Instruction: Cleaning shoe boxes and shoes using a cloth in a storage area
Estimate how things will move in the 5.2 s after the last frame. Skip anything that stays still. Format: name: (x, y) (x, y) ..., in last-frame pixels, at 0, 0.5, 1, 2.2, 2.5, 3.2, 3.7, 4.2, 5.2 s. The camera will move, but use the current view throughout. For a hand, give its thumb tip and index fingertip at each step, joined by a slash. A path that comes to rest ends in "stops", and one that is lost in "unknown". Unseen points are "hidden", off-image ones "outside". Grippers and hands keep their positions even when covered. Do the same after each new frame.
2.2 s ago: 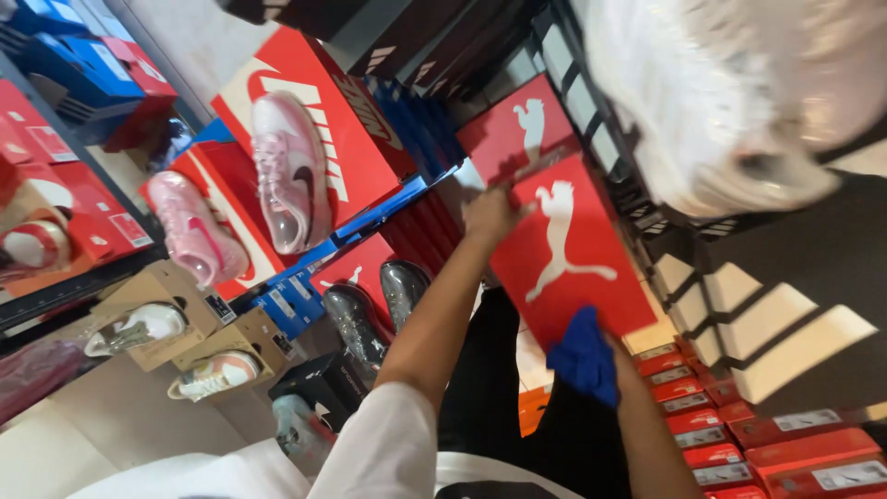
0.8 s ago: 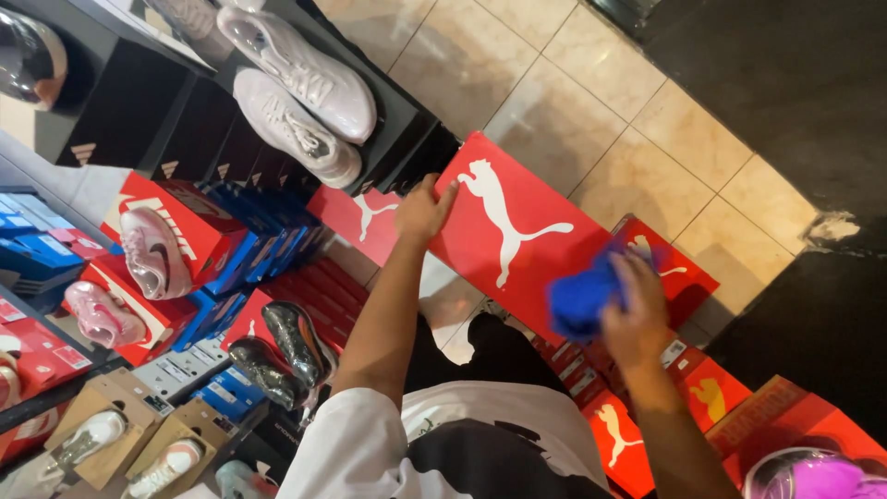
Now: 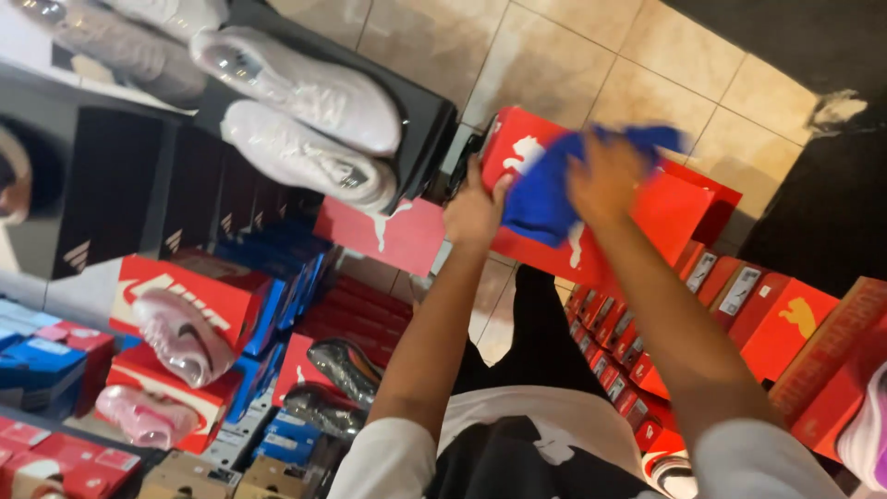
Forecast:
red Puma shoe box: (596, 208) (590, 200) (595, 213) (587, 210) (580, 203) (568, 207) (591, 200) (588, 199) (600, 203)
blue cleaning cloth: (568, 183) (621, 193) (549, 160) (540, 224) (639, 196) (633, 207) (601, 284) (623, 285) (530, 271)
left hand: (504, 176)/(473, 159) (506, 167)/(478, 163) (501, 169)/(476, 165) (492, 162)/(482, 150) (500, 160)/(482, 149) (498, 161)/(476, 158) (505, 170)/(489, 137) (497, 170)/(484, 142) (522, 278)/(522, 260)
right hand: (566, 153)/(581, 128) (624, 160)/(625, 151) (551, 137)/(547, 118) (522, 241)/(519, 195) (616, 197)/(640, 154) (668, 201)/(666, 196) (630, 284)/(608, 270) (664, 286)/(647, 270) (590, 261)/(546, 254)

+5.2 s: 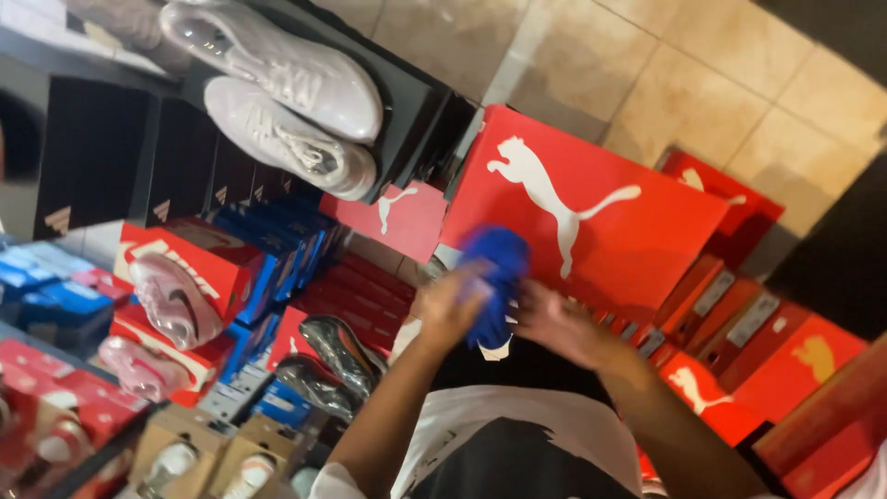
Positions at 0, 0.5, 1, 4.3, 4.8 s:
red Puma shoe box: (582, 215) (583, 213) (584, 191) hidden (581, 221)
blue cleaning cloth: (492, 281) (492, 174) (462, 189) (641, 47) (363, 275)
left hand: (483, 288)/(485, 270) (481, 126)/(477, 128) (445, 186)/(441, 175) (632, 66)/(644, 14) (357, 241)/(354, 226)
right hand: (560, 278)/(521, 262) (618, 190)/(656, 148) (614, 178)/(659, 144) unknown

